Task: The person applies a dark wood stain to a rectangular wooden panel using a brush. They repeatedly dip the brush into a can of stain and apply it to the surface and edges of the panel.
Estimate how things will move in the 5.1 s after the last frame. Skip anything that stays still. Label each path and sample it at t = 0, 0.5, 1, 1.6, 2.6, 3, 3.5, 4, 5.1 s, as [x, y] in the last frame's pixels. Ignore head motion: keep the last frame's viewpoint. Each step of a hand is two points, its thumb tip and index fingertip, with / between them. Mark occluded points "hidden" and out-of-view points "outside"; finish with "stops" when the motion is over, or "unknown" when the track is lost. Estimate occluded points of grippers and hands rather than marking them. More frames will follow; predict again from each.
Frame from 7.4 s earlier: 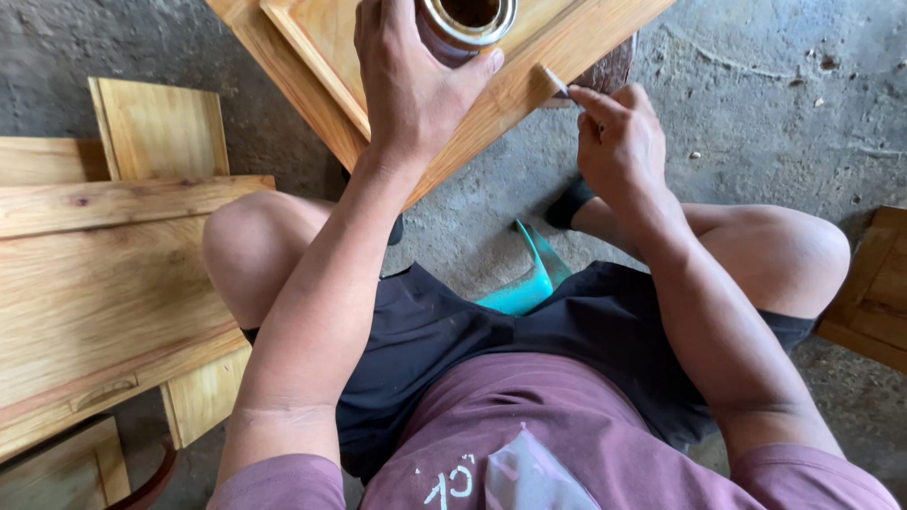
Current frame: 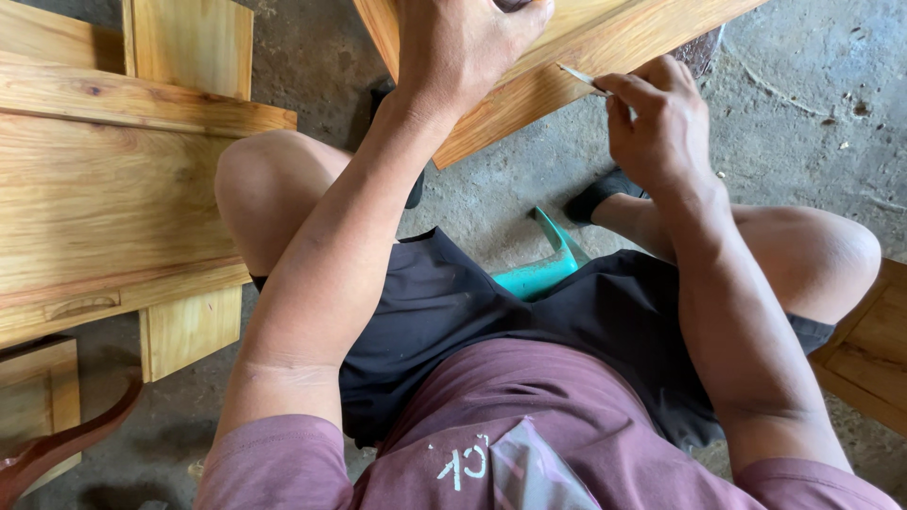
small open metal can of stain: [513, 4] hidden hidden [619, 39] [793, 11] [641, 61] outside outside outside
knife-like applicator blade: [587, 81] [570, 77] [583, 111] [647, 136] [826, 66] [714, 53] [749, 24] outside [793, 42]
framed wooden panel with recessed handle: [560, 25] [560, 25] [560, 25] [560, 25] outside outside stops
right hand: [610, 98]/[598, 84] [583, 120]/[575, 93] [596, 123]/[578, 108] [671, 41]/[624, 67] [854, 9]/[813, 14] [706, 45]/[689, 33] [788, 58]/[777, 14] outside [810, 68]/[808, 53]

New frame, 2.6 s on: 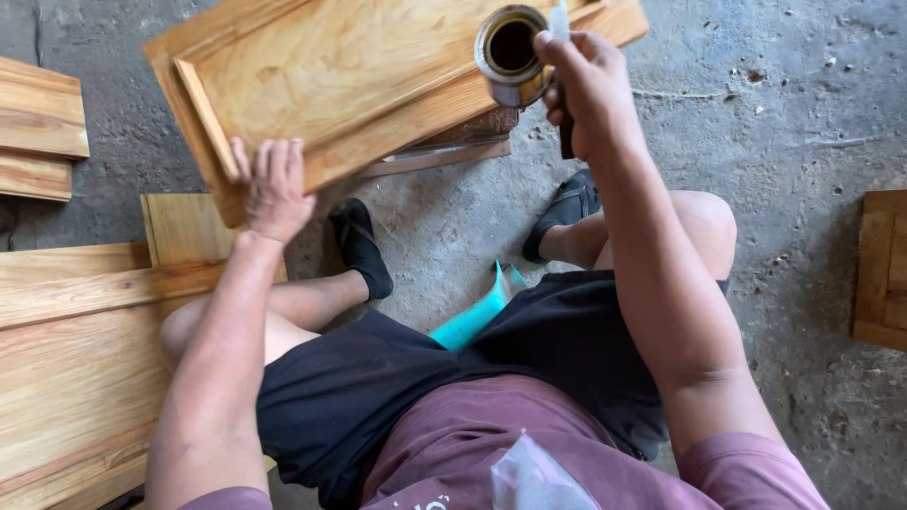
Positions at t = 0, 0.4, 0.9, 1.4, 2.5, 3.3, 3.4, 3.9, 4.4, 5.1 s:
small open metal can of stain: [513, 54] [408, 130] [381, 65] [401, 43] [448, 35] [448, 35] [447, 33] [388, 12] [374, 14] [344, 16]
knife-like applicator blade: [563, 78] [458, 105] [472, 78] [433, 52] [592, 54] [600, 45] [596, 53] [602, 37] [540, 43] [481, 58]
framed wooden panel with recessed handle: [390, 54] [334, 45] stops
left hand: [319, 194]/[298, 138] [420, 174]/[350, 92] [403, 90]/[352, 14] [418, 72]/outside [468, 72]/[433, 5] [467, 75]/[431, 5] [466, 74]/[430, 3] [420, 50]/outside [407, 50]/outside [382, 44]/outside
right hand: [540, 40]/[539, 47] [434, 106]/[444, 97] [512, 88]/[484, 66] [459, 61]/[460, 60] [614, 67]/[607, 57] [625, 59]/[612, 52] [619, 61]/[605, 53] [622, 44]/[614, 33] [566, 49]/[552, 44] [513, 59]/[503, 59]

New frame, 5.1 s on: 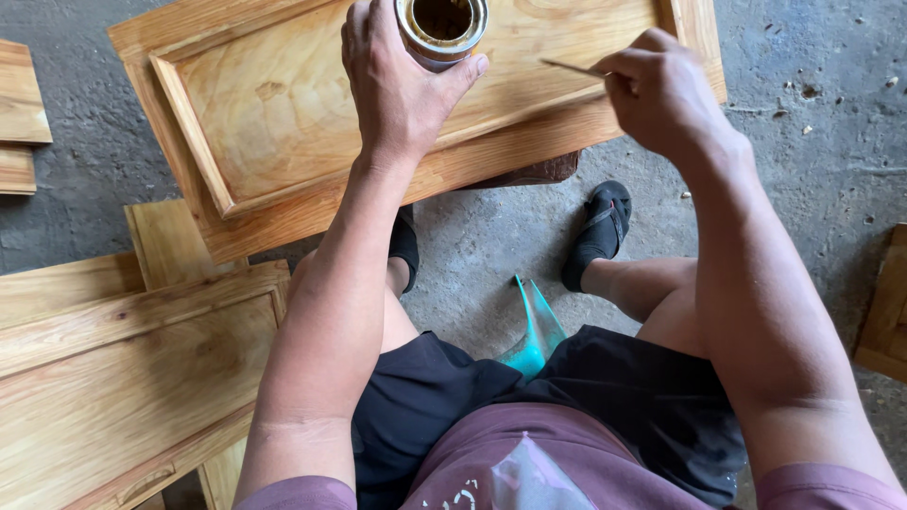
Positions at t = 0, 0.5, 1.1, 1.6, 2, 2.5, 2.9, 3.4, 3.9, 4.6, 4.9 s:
small open metal can of stain: [441, 24] [422, 23] [429, 33] [433, 34] [520, 29] [524, 28] [515, 52] [523, 45] [519, 54] [455, 11] [437, 13]
knife-like applicator blade: [578, 69] [553, 34] [578, 14] outside outside [662, 18] [609, 30] [614, 29] [576, 38] outside outside
left hand: [482, 59]/outside [464, 65]/[395, 1] [465, 76]/[401, 11] [466, 75]/[402, 8] [542, 74]/outside [544, 76]/outside [523, 87]/[485, 14] [527, 86]/[486, 7] [517, 85]/[488, 11] [487, 45]/outside [475, 35]/outside
right hand: [619, 74]/[606, 72] [590, 50]/[572, 46] [607, 32]/[594, 17] outside outside [703, 46]/[698, 48] [652, 41]/[630, 42] [649, 52]/[642, 41] [640, 48]/[616, 41] [748, 6]/[729, 3] [750, 6]/[740, 3]

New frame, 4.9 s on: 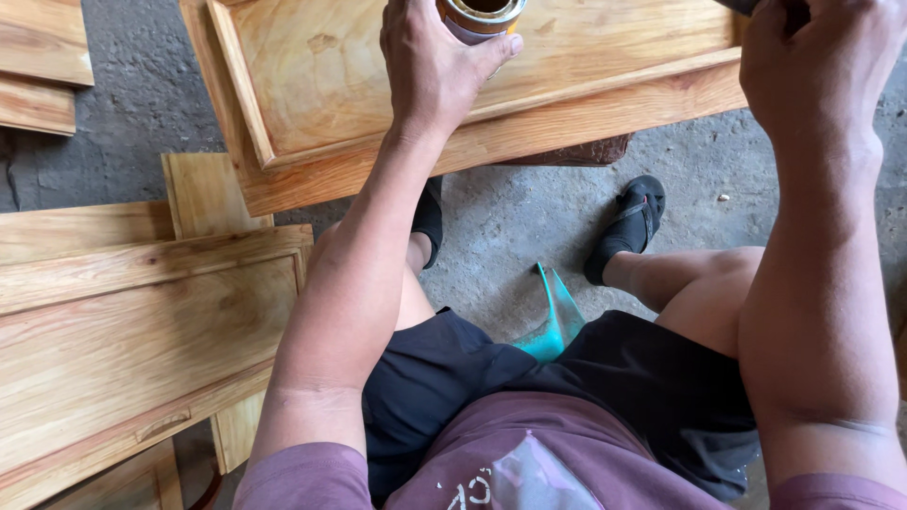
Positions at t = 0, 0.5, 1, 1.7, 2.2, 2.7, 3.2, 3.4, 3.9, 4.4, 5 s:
small open metal can of stain: [482, 14] [496, 31] [498, 36] [513, 32] [510, 36] [511, 35] [530, 47] [532, 48] [546, 52] [517, 30] [534, 29]
knife-like applicator blade: [743, 6] [714, 27] [724, 21] [642, 31] [619, 45] [611, 47] [630, 19] [635, 23] [633, 29] [652, 7] [674, 53]
left hand: [516, 39]/outside [517, 69]/outside [525, 75]/[475, 13] [536, 77]/outside [533, 79]/outside [534, 77]/outside [541, 88]/[507, 15] [546, 91]/[511, 18] [553, 90]/[517, 21] [540, 70]/outside [554, 64]/outside
right hand: [785, 36]/[776, 32] [744, 52]/[739, 31] [752, 44]/[732, 23] [669, 47]/[656, 33] [662, 46]/[643, 39] [648, 38]/[629, 38] [665, 25]/[655, 30] [671, 29]/[661, 31] [673, 37]/[662, 37] [682, 20]/[670, 23] [710, 67]/[702, 71]

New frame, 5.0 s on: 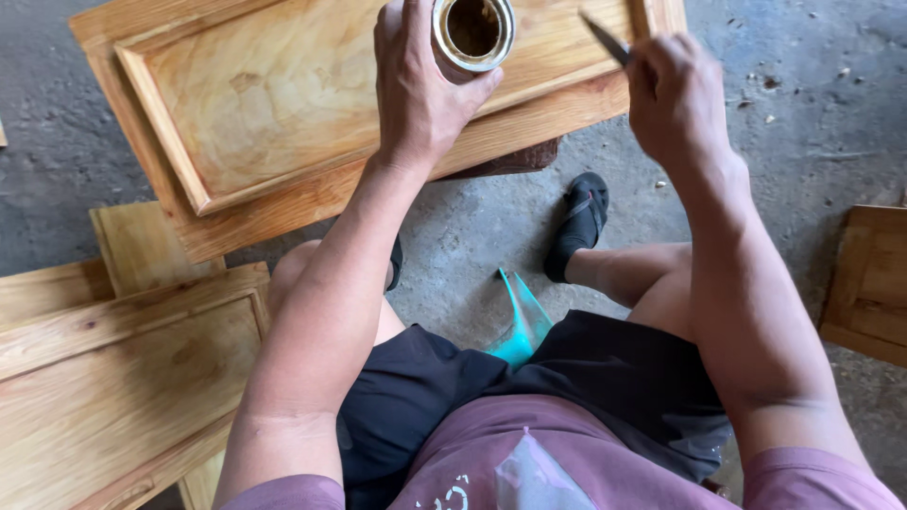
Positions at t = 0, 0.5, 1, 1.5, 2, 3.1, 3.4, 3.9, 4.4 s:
small open metal can of stain: [472, 33] [479, 27] [488, 33] [574, 97] [625, 98] [670, 69] [680, 84] [738, 73] [762, 60]
knife-like applicator blade: [609, 42] [558, 117] [567, 133] [629, 92] [679, 93] [732, 75] [743, 89] [802, 91] [828, 83]
framed wooden panel with recessed handle: [385, 64] [385, 64] [385, 64] [385, 64] [385, 64] [434, 92] [436, 79] [418, 95] [370, 93]
left hand: [497, 65]/outside [498, 60]/outside [512, 74]/outside [585, 134]/[569, 51] [575, 179]/[549, 71] [438, 172]/[440, 128] [438, 168]/[444, 122] [413, 178]/[427, 146] [361, 232]/[295, 198]
right hand: [645, 54]/[638, 57] [575, 145]/[565, 126] [586, 153]/[575, 141] [627, 105]/[632, 104] [655, 103]/[645, 110] [712, 66]/[708, 87] [720, 77]/[718, 91] [790, 70]/[782, 80] [810, 69]/[801, 68]

